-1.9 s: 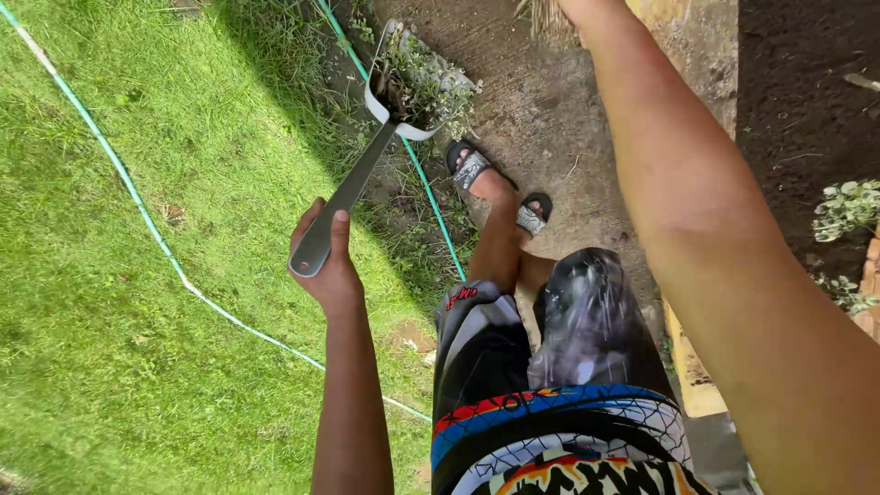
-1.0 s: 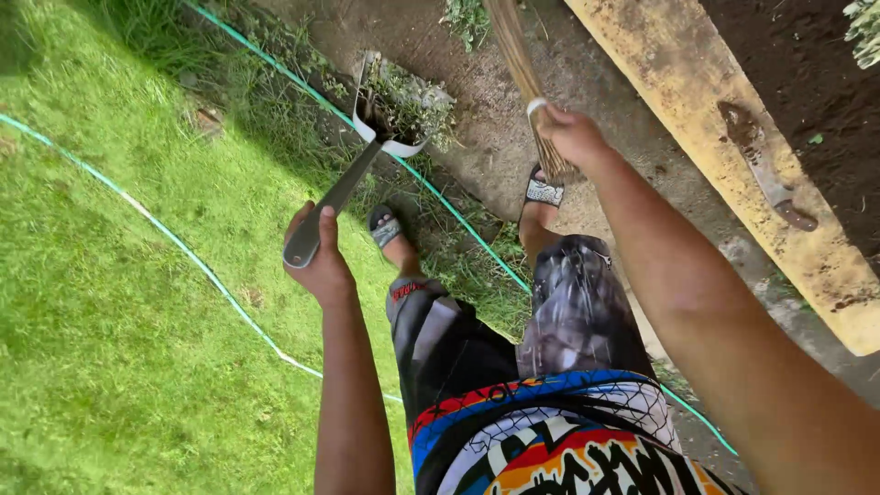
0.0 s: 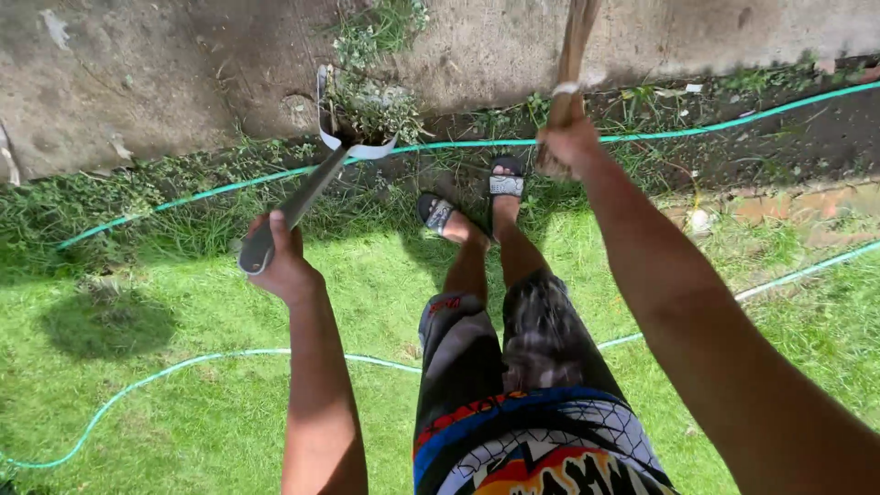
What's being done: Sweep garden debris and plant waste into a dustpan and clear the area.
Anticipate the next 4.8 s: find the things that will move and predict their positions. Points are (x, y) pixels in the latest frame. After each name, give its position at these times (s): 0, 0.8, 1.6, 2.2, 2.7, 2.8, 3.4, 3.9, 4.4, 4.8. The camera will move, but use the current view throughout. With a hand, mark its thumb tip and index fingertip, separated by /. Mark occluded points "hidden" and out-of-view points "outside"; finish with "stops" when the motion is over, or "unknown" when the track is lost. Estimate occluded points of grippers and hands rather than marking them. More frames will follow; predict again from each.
white dustpan with long gray handle: (351, 131) (302, 108) (232, 121) (218, 120) (209, 121) (204, 123) (185, 133) (153, 167) (99, 213) (43, 235)
brown stick broom: (572, 62) (468, 100) (406, 89) (402, 129) (319, 206) (325, 190) (318, 141) (287, 138) (232, 209) (152, 144)
clump of green plant clippings: (381, 30) (381, 30) (381, 30) (332, 72) hidden hidden hidden hidden hidden hidden
left hand: (265, 218)/(258, 213) (250, 157)/(231, 156) (217, 166)/(197, 164) (229, 171)/(210, 162) (228, 170)/(209, 163) (222, 176)/(204, 169) (204, 165)/(191, 164) (159, 251)/(150, 251) (106, 255)/(106, 260) (58, 292)/(63, 294)
right hand: (538, 132)/(573, 96) (464, 202)/(495, 147) (418, 195)/(438, 144) (433, 261)/(455, 189) (360, 306)/(373, 243) (371, 302)/(385, 240) (362, 237)/(372, 174) (373, 254)/(363, 174) (304, 279)/(292, 217) (260, 235)/(223, 157)

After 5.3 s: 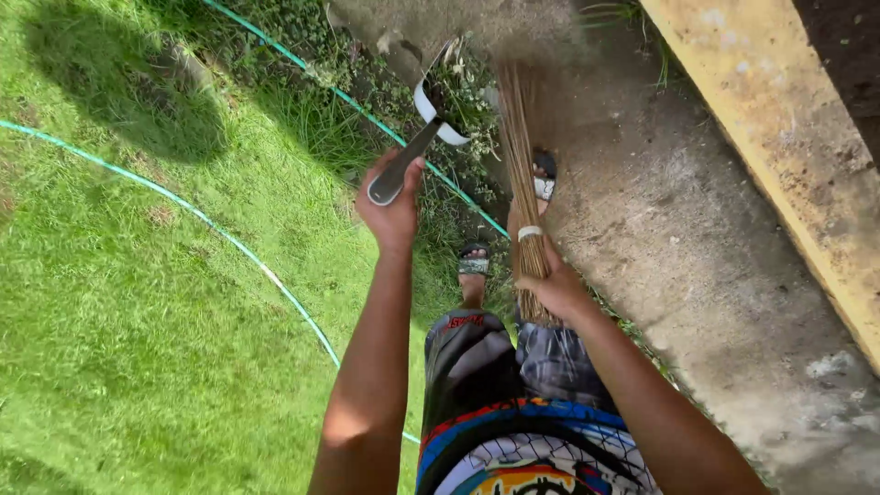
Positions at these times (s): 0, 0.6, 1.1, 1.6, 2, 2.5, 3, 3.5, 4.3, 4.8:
white dustpan with long gray handle: (447, 107) outside outside outside outside outside outside outside outside outside
brown stick broom: (524, 190) outside outside outside outside outside outside outside outside outside
left hand: (421, 151)/(397, 138) (286, 74)/(271, 73) (128, 23)/(121, 31) outside outside outside outside outside outside outside
right hand: (521, 276)/(544, 219) (660, 149)/(677, 37) outside outside outside outside outside outside outside outside

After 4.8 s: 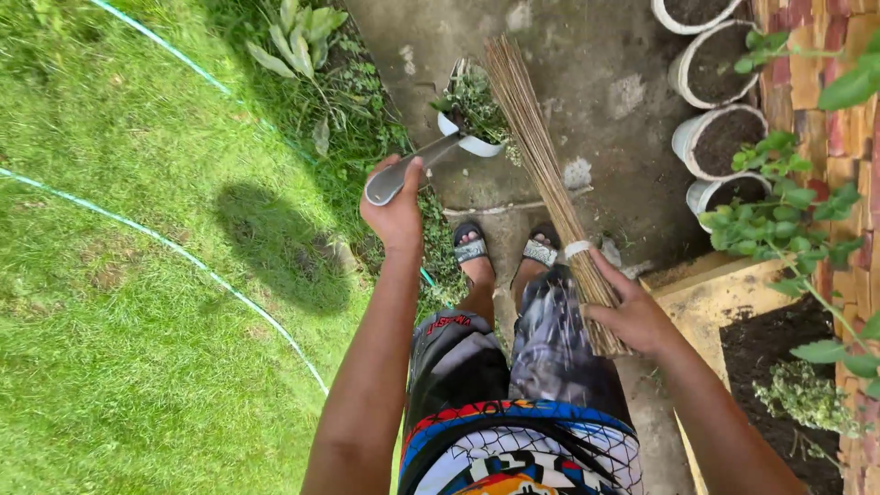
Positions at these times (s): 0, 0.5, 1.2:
white dustpan with long gray handle: (467, 124) outside outside
brown stick broom: (553, 195) outside outside
left hand: (416, 161)/(398, 155) outside outside
right hand: (583, 309)/(593, 242) (593, 11)/outside outside

